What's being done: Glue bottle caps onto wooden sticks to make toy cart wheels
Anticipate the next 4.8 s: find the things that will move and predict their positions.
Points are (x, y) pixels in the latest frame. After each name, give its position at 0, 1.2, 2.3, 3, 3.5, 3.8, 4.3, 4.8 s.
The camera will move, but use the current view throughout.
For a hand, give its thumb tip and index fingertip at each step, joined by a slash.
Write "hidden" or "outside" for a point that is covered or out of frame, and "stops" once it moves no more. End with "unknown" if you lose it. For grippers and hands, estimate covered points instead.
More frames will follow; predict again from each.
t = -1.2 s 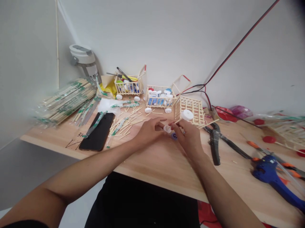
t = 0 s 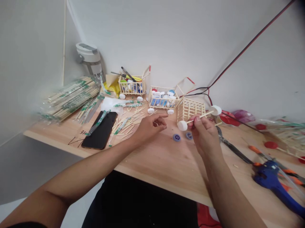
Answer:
wooden stick axle with two white bottle cap wheels: (200, 117) (188, 122) (187, 123) (187, 120) stops
left hand: (166, 127)/(169, 116) (175, 135)/(178, 126) (175, 132)/(177, 123) (175, 133)/(179, 121) (177, 132)/(179, 122) (175, 133)/(179, 122) (174, 131)/(176, 121) (174, 131)/(177, 121)
right hand: (195, 117)/(191, 121) (181, 124)/(179, 130) (179, 125)/(175, 125) (179, 123)/(178, 128) (179, 123)/(179, 130) (178, 124)/(178, 129) (178, 124)/(177, 127) (178, 123)/(177, 127)

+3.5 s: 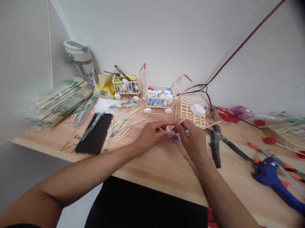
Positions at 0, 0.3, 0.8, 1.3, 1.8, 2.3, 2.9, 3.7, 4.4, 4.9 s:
left hand: (174, 134)/(177, 122) (172, 135)/(176, 123) (171, 133)/(173, 122) (171, 132)/(174, 122) (172, 134)/(173, 122) (170, 134)/(170, 123) (172, 134)/(171, 128) (158, 129)/(165, 120) (162, 130)/(165, 132) (162, 130)/(164, 134)

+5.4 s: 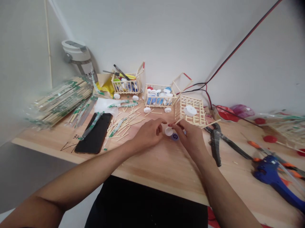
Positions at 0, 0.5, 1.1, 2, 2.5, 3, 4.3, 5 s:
left hand: (163, 132)/(169, 126) (171, 135)/(169, 131) (169, 135)/(169, 131) (171, 134)/(169, 129) (171, 134)/(169, 127) (171, 134)/(170, 128) (160, 132)/(163, 132) (161, 126)/(162, 121)

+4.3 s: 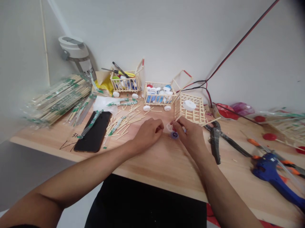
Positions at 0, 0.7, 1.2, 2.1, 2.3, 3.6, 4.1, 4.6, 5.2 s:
left hand: (160, 130)/(163, 130) (160, 124)/(162, 119) (160, 119)/(159, 121) (173, 133)/(172, 126) stops

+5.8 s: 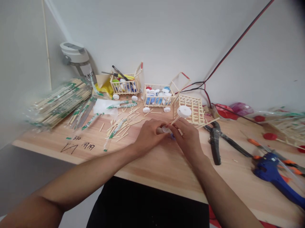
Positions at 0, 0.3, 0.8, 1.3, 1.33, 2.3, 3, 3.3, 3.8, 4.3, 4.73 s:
right hand: (169, 125)/(171, 132) (169, 125)/(172, 133) (168, 127)/(166, 128) (167, 127)/(165, 129) (167, 127)/(165, 128) (167, 126)/(166, 130) (167, 127)/(167, 131) stops

